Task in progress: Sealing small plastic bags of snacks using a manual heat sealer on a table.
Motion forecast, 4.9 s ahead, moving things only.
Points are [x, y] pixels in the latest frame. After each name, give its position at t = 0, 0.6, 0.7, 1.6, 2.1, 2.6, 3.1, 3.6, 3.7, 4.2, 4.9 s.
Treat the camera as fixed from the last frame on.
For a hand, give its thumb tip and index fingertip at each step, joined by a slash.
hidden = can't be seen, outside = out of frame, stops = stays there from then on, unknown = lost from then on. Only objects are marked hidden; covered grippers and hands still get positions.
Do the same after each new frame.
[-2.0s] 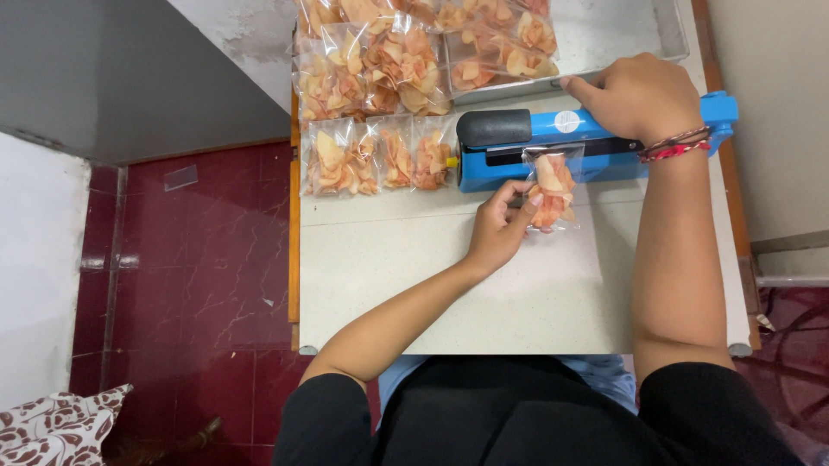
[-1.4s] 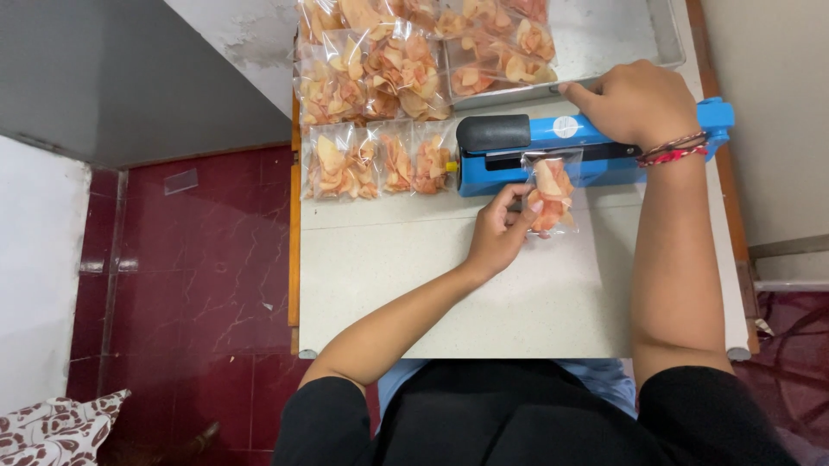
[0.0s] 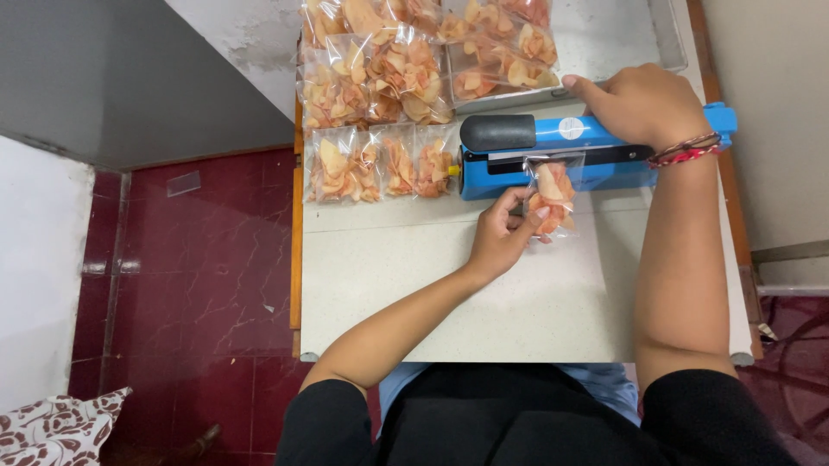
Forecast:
small clear bag of chips: [553, 197] [553, 197] [552, 196] [552, 197] [551, 196] [553, 195] [553, 194] [563, 200] [563, 202] [554, 209] [548, 216]
left hand: [544, 210]/[542, 194] [544, 207]/[541, 195] [544, 209]/[541, 194] [544, 209]/[542, 196] [544, 210]/[541, 195] [546, 210]/[529, 178] [545, 210]/[530, 173] [551, 222]/[537, 182] [550, 229]/[537, 184] [544, 236]/[530, 198] [541, 236]/[527, 203]
right hand: [570, 76]/[627, 132] [568, 86]/[627, 126] [567, 86]/[627, 128] [565, 85]/[623, 131] [586, 68]/[585, 107] [586, 67]/[585, 108] [586, 68]/[584, 108] [593, 65]/[594, 103] [601, 59]/[607, 69] [559, 169]/[555, 161] [545, 179]/[546, 177]

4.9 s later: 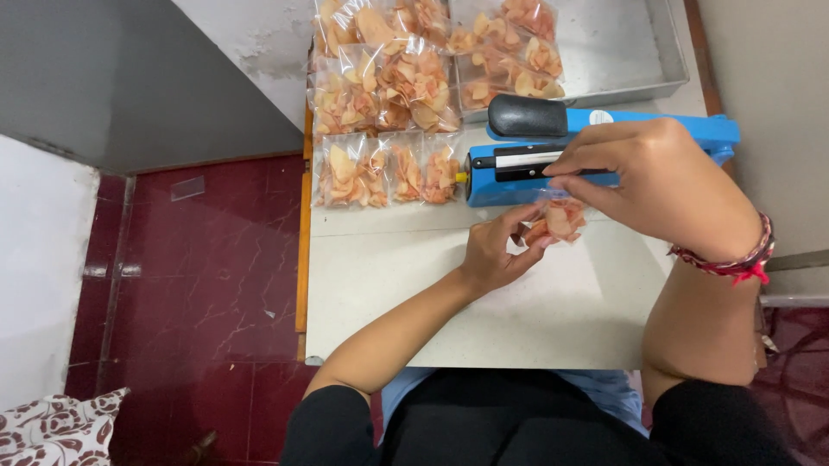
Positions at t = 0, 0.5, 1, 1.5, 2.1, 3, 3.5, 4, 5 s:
small clear bag of chips: [557, 217] [554, 215] [545, 211] [538, 208] [523, 204] [385, 162] stops
small clear bag of chips: [531, 17] [531, 17] [531, 17] [531, 17] [531, 17] [531, 17] [531, 17] [540, 9] [623, 104]
left hand: [547, 239]/[535, 206] [545, 236]/[532, 204] [538, 234]/[523, 198] [530, 225]/[517, 192] [508, 226]/[496, 193] [373, 179]/[354, 160] [428, 195]/[409, 172] [444, 201]/[434, 217] [521, 253]/[492, 189]
right hand: [555, 180]/[556, 178] [552, 183]/[559, 177] [581, 168]/[579, 151] [585, 181]/[588, 163] [596, 173]/[592, 144] [639, 176]/[623, 140] [648, 69]/[635, 80] [541, 5]/[523, 4] [671, 53]/[656, 65]

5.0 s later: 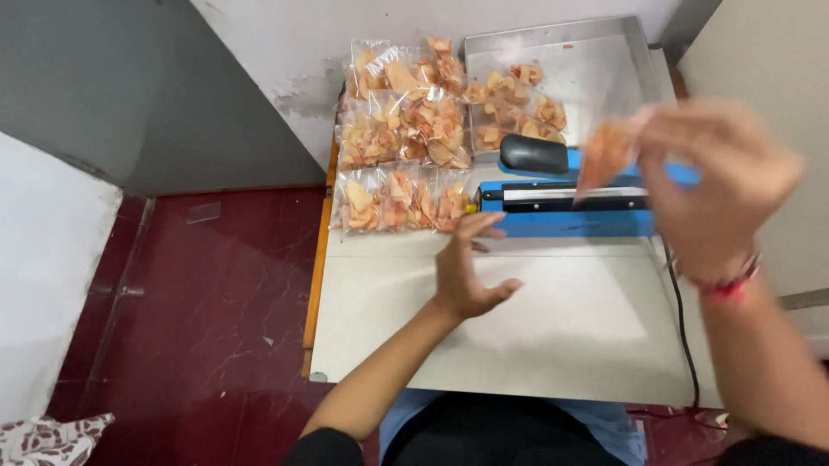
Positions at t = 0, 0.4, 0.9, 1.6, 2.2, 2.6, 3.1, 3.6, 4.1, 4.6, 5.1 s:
small clear bag of chips: [606, 153] [542, 239] [541, 252] [541, 243] [545, 245] stops
left hand: [520, 281]/[495, 222] [556, 260]/[536, 251] [546, 272]/[532, 260] [555, 274]/[541, 261] [556, 273]/[544, 255] [555, 280]/[544, 264] [556, 270]/[544, 264] [559, 281]/[543, 250] [555, 270]/[545, 245] [547, 255]/[543, 249] [529, 241]/[537, 265]
right hand: [644, 116]/[632, 124] [557, 242]/[558, 242] [557, 239]/[557, 237] [561, 237]/[557, 233] [562, 238]/[558, 233] [564, 239]/[559, 225] [558, 244]/[560, 226] [562, 240]/[562, 233] [565, 236]/[566, 227] [572, 230]/[569, 224] [568, 229]/[566, 229]

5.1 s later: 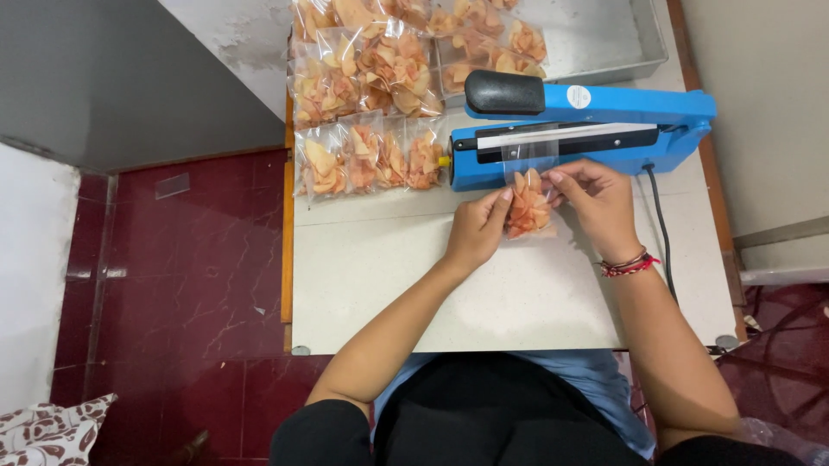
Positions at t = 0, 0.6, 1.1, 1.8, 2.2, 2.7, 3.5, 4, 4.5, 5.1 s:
small clear bag of chips: [530, 195] [530, 195] [529, 203] [525, 194] [524, 195] [525, 192] [520, 195] [526, 194] [531, 187] [540, 183]
left hand: [509, 188]/[519, 213] [512, 195]/[507, 198] [507, 186]/[503, 189] [499, 182]/[502, 186] [500, 180]/[502, 182] [524, 199]/[517, 188] [526, 200]/[513, 193] [527, 191]/[516, 186] [533, 180]/[528, 190] [541, 171]/[535, 184]
right hand: [552, 172]/[549, 172] [551, 174]/[548, 176] [546, 178]/[544, 178] [511, 234]/[519, 185] [511, 229]/[517, 192] [511, 224]/[530, 194] [543, 180]/[541, 182] [550, 175]/[548, 178] [634, 104]/[630, 122] [559, 64]/[601, 114]

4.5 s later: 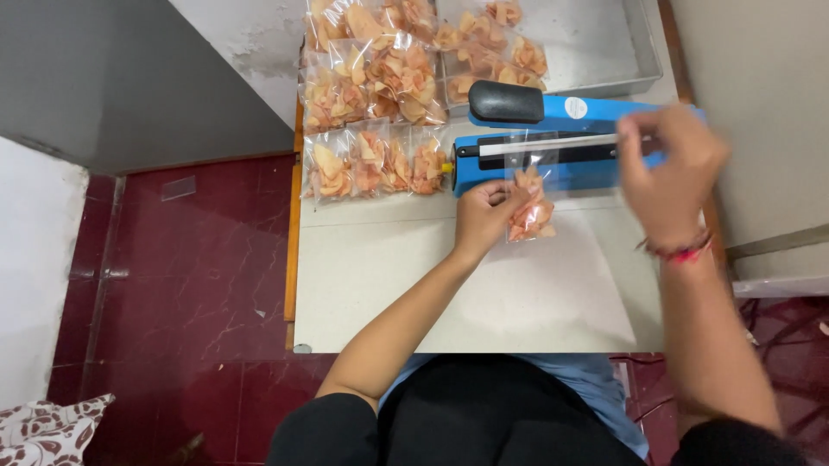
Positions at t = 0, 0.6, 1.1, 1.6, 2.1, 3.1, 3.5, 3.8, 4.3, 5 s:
left hand: [533, 189]/[529, 198] [541, 180]/[535, 192] [542, 177]/[536, 184] [537, 179]/[533, 181] [546, 220]/[515, 183] [531, 220]/[490, 181] [522, 205]/[492, 148] [514, 190]/[490, 143] [509, 182]/[489, 146] [538, 206]/[520, 196]
right hand: [630, 119]/[626, 135] [560, 80]/[599, 128] [558, 90]/[590, 128] [559, 92]/[601, 133] [555, 93]/[593, 132] [539, 103]/[606, 135] [540, 106]/[602, 141] [540, 106]/[605, 139] [543, 105]/[605, 140] [541, 106]/[581, 137]

